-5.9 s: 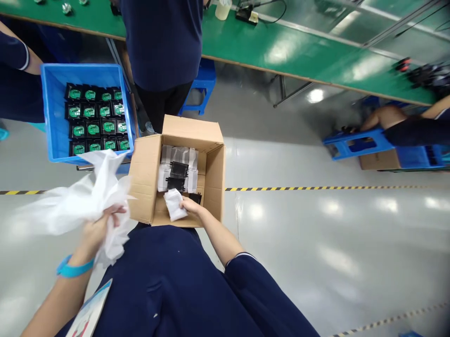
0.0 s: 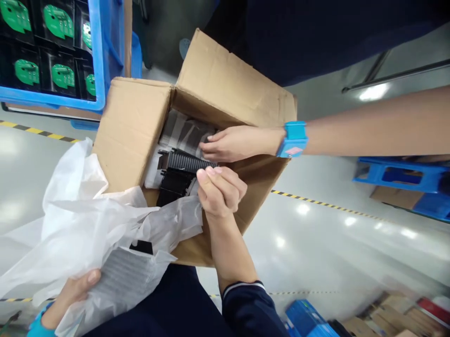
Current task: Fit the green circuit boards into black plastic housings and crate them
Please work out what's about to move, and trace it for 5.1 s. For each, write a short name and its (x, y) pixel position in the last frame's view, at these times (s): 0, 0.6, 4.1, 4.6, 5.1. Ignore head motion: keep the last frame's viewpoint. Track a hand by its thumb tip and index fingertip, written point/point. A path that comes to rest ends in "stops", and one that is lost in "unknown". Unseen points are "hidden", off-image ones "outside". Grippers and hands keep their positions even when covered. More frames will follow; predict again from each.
bunch of white wrapping sheets: hidden (62, 235) hidden (58, 223) (134, 186)
black plastic housing: (184, 163) (166, 181) (166, 170) (166, 170) hidden
white-wrapped housing pack: hidden hidden (200, 179) (202, 196) (184, 204)
right hand: (196, 175)/(188, 175) (194, 179)/(168, 179) (195, 188)/(206, 180) (201, 197)/(202, 192) (171, 224)/(172, 210)

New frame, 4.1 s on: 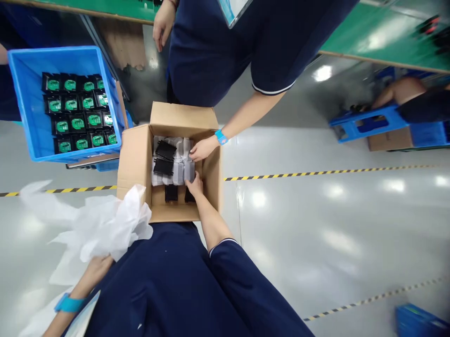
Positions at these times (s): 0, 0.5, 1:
bunch of white wrapping sheets: hidden (117, 193) (147, 174)
white-wrapped housing pack: (188, 171) (192, 180) (175, 177)
right hand: (187, 178)/(193, 172) (191, 180)/(192, 179) (172, 190)/(172, 187)

